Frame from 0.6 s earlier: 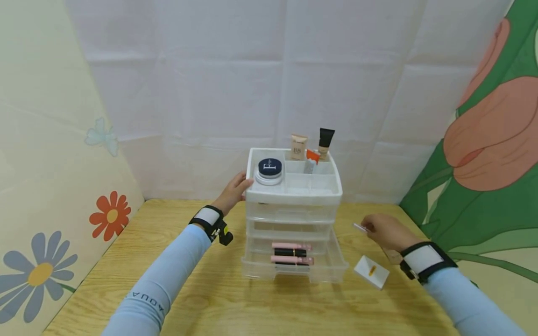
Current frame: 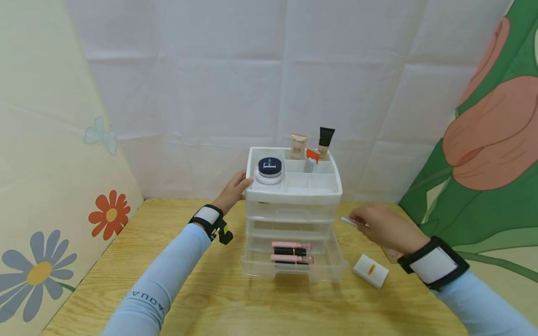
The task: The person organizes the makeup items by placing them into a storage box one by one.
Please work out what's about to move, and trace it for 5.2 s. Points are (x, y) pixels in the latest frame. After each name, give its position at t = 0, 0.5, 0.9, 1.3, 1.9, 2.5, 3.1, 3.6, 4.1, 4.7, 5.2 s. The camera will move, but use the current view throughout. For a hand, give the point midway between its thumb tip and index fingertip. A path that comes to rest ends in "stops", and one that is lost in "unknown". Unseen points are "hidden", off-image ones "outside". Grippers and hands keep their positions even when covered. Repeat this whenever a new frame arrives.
slim white makeup brush: (352, 223) (324, 221) (295, 227) (283, 229) (277, 234) (278, 238) (278, 239) (280, 240) (291, 241) stops
right hand: (363, 226) (336, 225) (310, 230) (295, 232) (290, 237) (292, 241) (291, 242) (292, 242) (294, 239) (305, 233) (309, 251)

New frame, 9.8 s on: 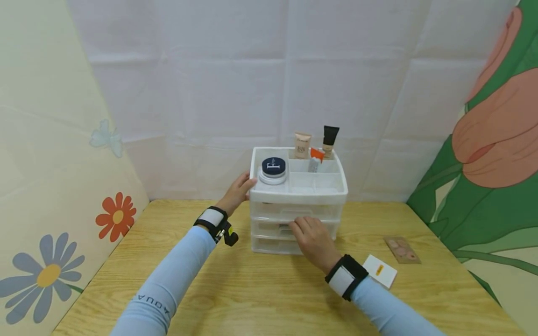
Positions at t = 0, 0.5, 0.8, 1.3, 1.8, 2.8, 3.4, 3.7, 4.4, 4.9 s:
clear plastic drawer: (292, 245) (292, 245) (292, 245) (292, 245) (293, 245) (293, 245) (294, 249) (293, 253) (295, 266) (296, 272)
right hand: (306, 226) (307, 227) (307, 229) (303, 243) (300, 244) (300, 243) (300, 248) (300, 253) (302, 271) (300, 283)

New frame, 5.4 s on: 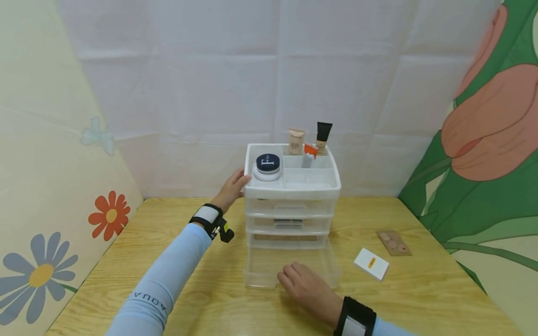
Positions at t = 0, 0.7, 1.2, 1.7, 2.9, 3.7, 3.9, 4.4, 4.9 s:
white box with yellow label: (372, 263) (372, 263) (372, 263) (372, 263) (372, 263) (366, 260) (367, 261) (365, 260) (365, 249)
right hand: (295, 280) (296, 279) (302, 275) (328, 251) (374, 252) (375, 261) (375, 261) (375, 260) (374, 251)

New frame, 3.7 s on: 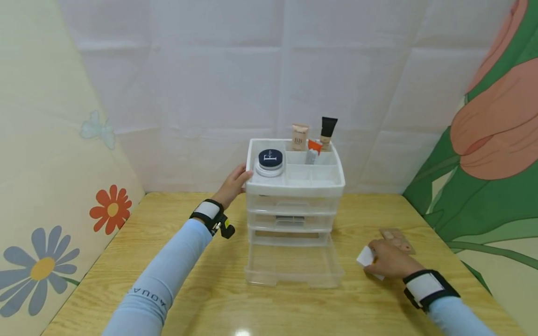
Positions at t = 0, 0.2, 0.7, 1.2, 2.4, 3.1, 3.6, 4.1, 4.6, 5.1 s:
white box with yellow label: (370, 260) (370, 261) (369, 260) (369, 250) (319, 242) (284, 246) (269, 254) (262, 259) stops
right hand: (378, 260) (378, 259) (378, 259) (378, 250) (329, 243) (296, 248) (281, 256) (275, 262) (272, 262) (270, 262)

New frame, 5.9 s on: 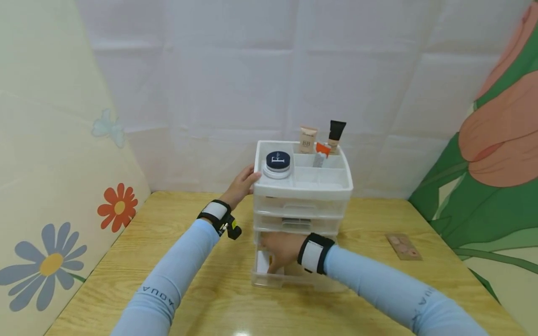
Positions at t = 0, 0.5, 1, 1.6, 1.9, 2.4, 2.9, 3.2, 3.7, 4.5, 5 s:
right hand: (275, 261) (284, 252) (320, 240) (361, 233) (382, 228) (404, 230) (409, 240) (407, 243) (409, 237) (408, 238) (413, 239)

